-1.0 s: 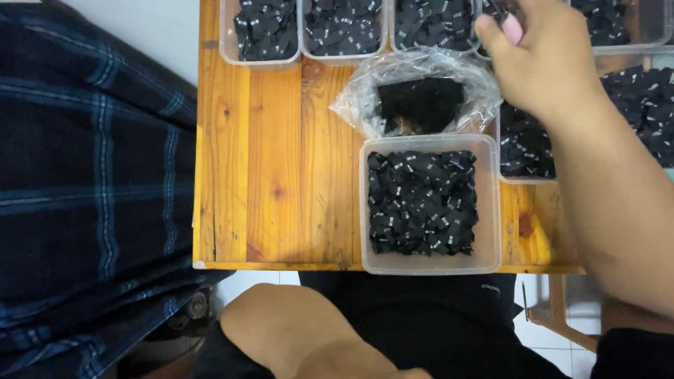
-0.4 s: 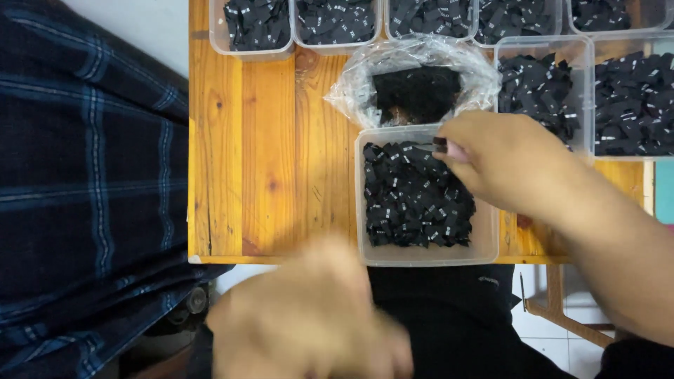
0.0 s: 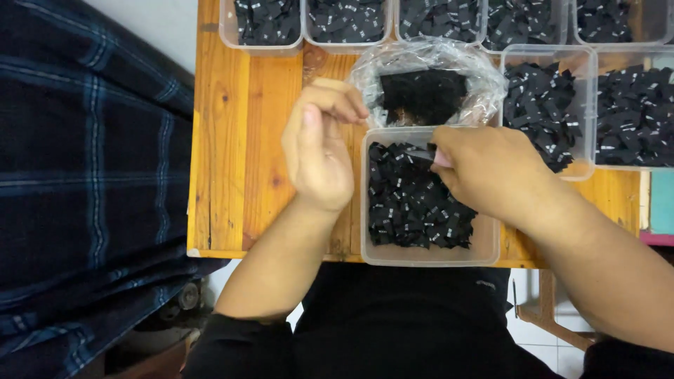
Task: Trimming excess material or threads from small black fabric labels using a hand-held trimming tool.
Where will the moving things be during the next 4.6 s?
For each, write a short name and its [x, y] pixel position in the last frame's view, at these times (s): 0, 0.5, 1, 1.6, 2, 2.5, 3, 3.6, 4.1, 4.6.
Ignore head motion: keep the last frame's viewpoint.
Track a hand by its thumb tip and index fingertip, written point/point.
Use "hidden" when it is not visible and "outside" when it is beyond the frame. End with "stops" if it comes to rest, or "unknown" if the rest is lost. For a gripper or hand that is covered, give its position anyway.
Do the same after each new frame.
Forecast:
pink thread snips: [436, 157] [478, 137] [491, 137] [495, 142] [493, 131] [496, 119] [494, 108] [476, 121] [468, 133] [470, 138]
small black fabric label: hidden hidden [438, 153] [439, 151] [433, 139] [432, 131] [435, 126] [421, 104] [422, 107] [423, 111]
left hand: [305, 112]/[350, 123] [403, 128]/[406, 114] [424, 166]/[442, 138] [438, 166]/[444, 143] [427, 137]/[426, 136] [427, 140]/[430, 115] [431, 132]/[434, 126] [418, 114]/[422, 101] [420, 115]/[422, 113] [422, 117]/[425, 116]
right hand: [442, 164]/[456, 164] [437, 166]/[459, 155] [448, 158]/[463, 150] [452, 159]/[475, 150] [441, 154]/[463, 138] [442, 141]/[464, 120] [443, 124]/[462, 100] [463, 130]/[458, 106] [453, 136]/[457, 114] [453, 137]/[460, 118]

